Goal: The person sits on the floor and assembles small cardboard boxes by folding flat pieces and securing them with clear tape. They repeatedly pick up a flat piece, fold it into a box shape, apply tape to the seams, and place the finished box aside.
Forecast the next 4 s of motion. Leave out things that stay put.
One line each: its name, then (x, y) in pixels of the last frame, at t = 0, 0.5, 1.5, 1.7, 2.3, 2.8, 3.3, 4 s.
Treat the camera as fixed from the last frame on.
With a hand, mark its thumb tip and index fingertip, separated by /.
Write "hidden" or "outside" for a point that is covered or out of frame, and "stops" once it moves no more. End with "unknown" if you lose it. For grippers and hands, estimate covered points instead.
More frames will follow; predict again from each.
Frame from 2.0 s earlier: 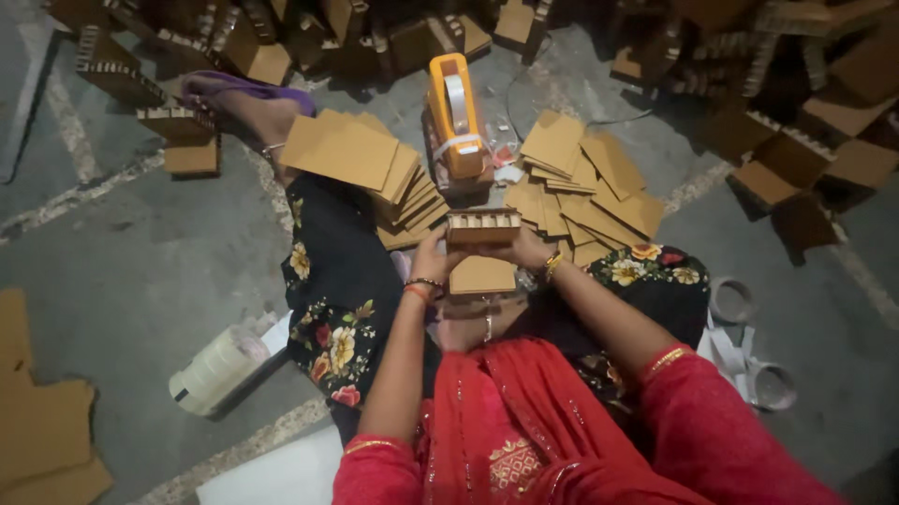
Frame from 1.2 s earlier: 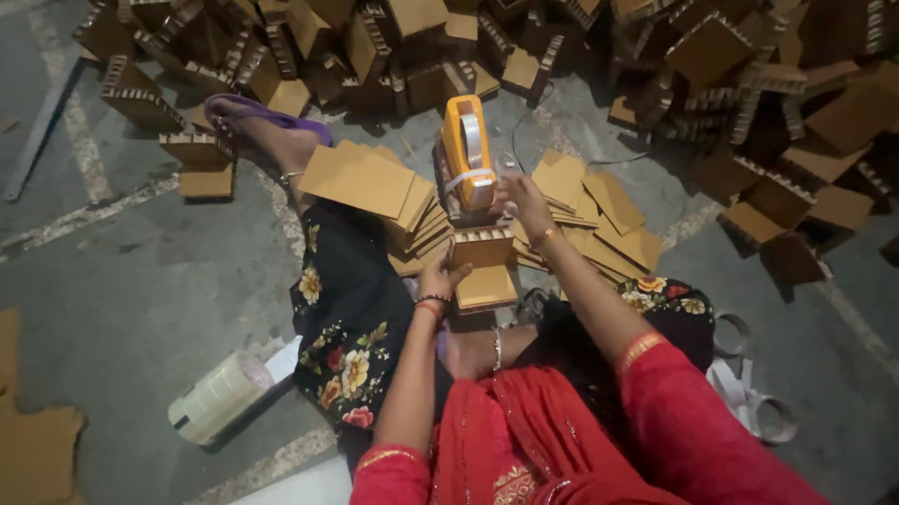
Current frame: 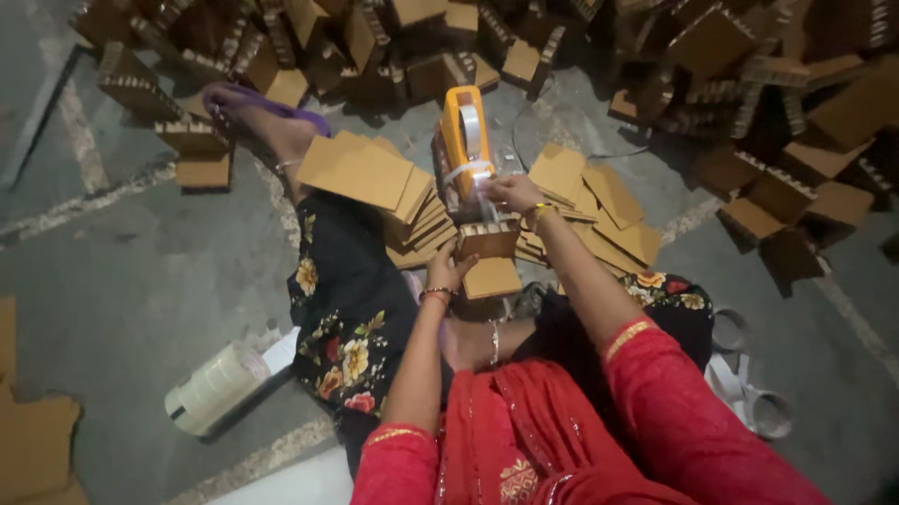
folded honeycomb cardboard piece: (489, 258) (490, 259) (512, 236) (504, 269) (480, 261) (490, 254) (496, 257) (514, 259)
left hand: (476, 257)/(458, 237) (466, 257)/(468, 234) (480, 280)/(464, 233) (480, 274)/(467, 231) (449, 253)/(456, 232) (464, 248)/(460, 224) (472, 252)/(466, 230) (486, 272)/(496, 267)
right hand: (487, 188)/(485, 194) (491, 222)/(497, 216) (517, 254)/(523, 233) (520, 257)/(521, 234) (487, 170)/(494, 180) (494, 244)/(518, 246) (506, 247)/(507, 219) (509, 246)/(510, 248)

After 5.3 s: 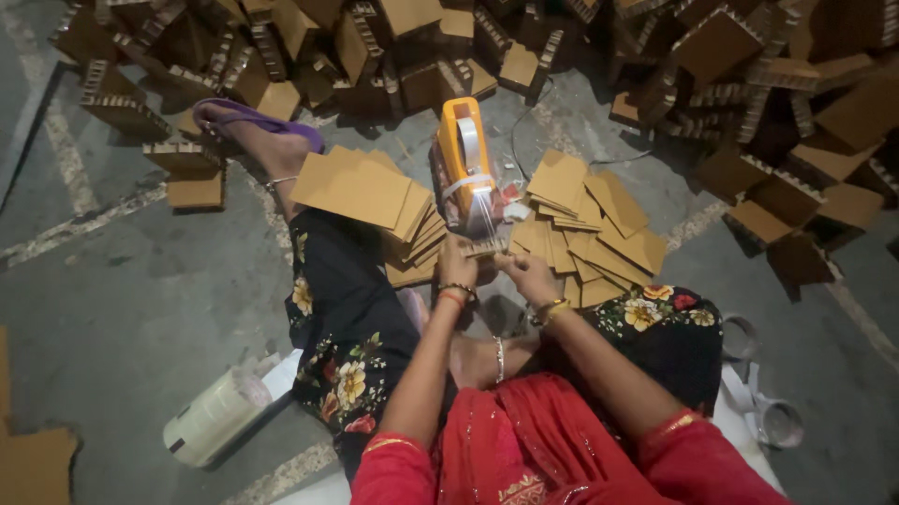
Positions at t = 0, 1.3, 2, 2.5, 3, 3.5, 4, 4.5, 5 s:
folded honeycomb cardboard piece: (485, 252) (518, 266) hidden hidden hidden hidden hidden hidden hidden
stack of flat cardboard sheets: (355, 189) (355, 189) (371, 189) (379, 178) (421, 196) (495, 261) (503, 266) (510, 275) (500, 276)
left hand: (466, 252)/(465, 242) (502, 289)/(504, 274) (381, 219)/(371, 220) (390, 209)/(397, 213) (429, 255)/(403, 216) (474, 282)/(452, 238) (480, 284)/(467, 247) (474, 293)/(485, 288) (480, 291)/(459, 257)
right hand: (495, 252)/(502, 263) (541, 253)/(533, 232) (481, 112)/(469, 95) (408, 206)/(425, 191) (450, 247)/(453, 190) (497, 284)/(488, 242) (503, 284)/(494, 256) (520, 281)/(498, 263) (511, 296)/(513, 244)

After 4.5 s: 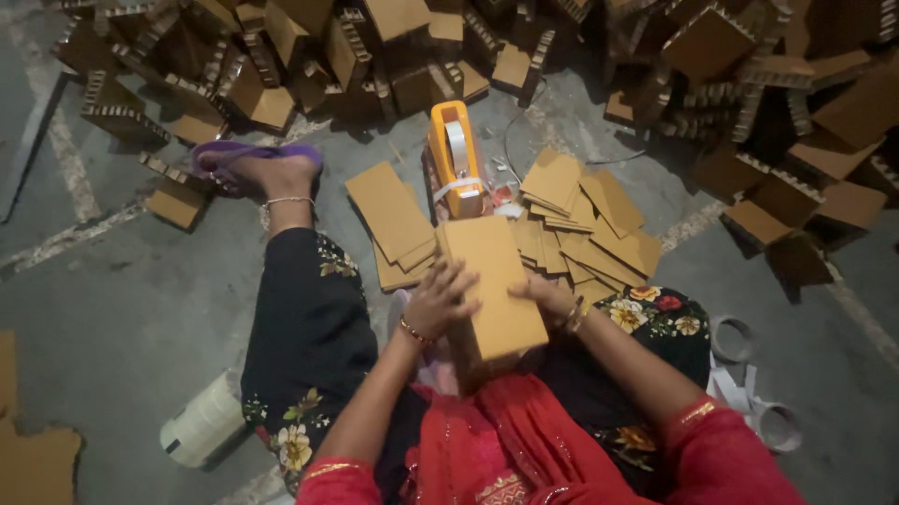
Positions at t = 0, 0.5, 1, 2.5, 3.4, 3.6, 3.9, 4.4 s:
stack of flat cardboard sheets: (492, 290) (488, 287) (487, 282) (474, 282) (466, 284) (462, 287) (474, 283) (492, 271)
left hand: (464, 304)/(474, 299) (475, 299)/(454, 264) (462, 290)/(453, 277) (439, 270)/(468, 264) (461, 284)/(485, 271) (455, 285)/(479, 272) (461, 280)/(485, 270) (463, 268)/(457, 252)
right hand: (510, 291)/(490, 271) (505, 304)/(508, 250) (511, 284)/(509, 273) (507, 292)/(503, 253) (614, 266)/(576, 254) (617, 277)/(561, 252) (521, 307)/(537, 271) (504, 305)/(527, 258)

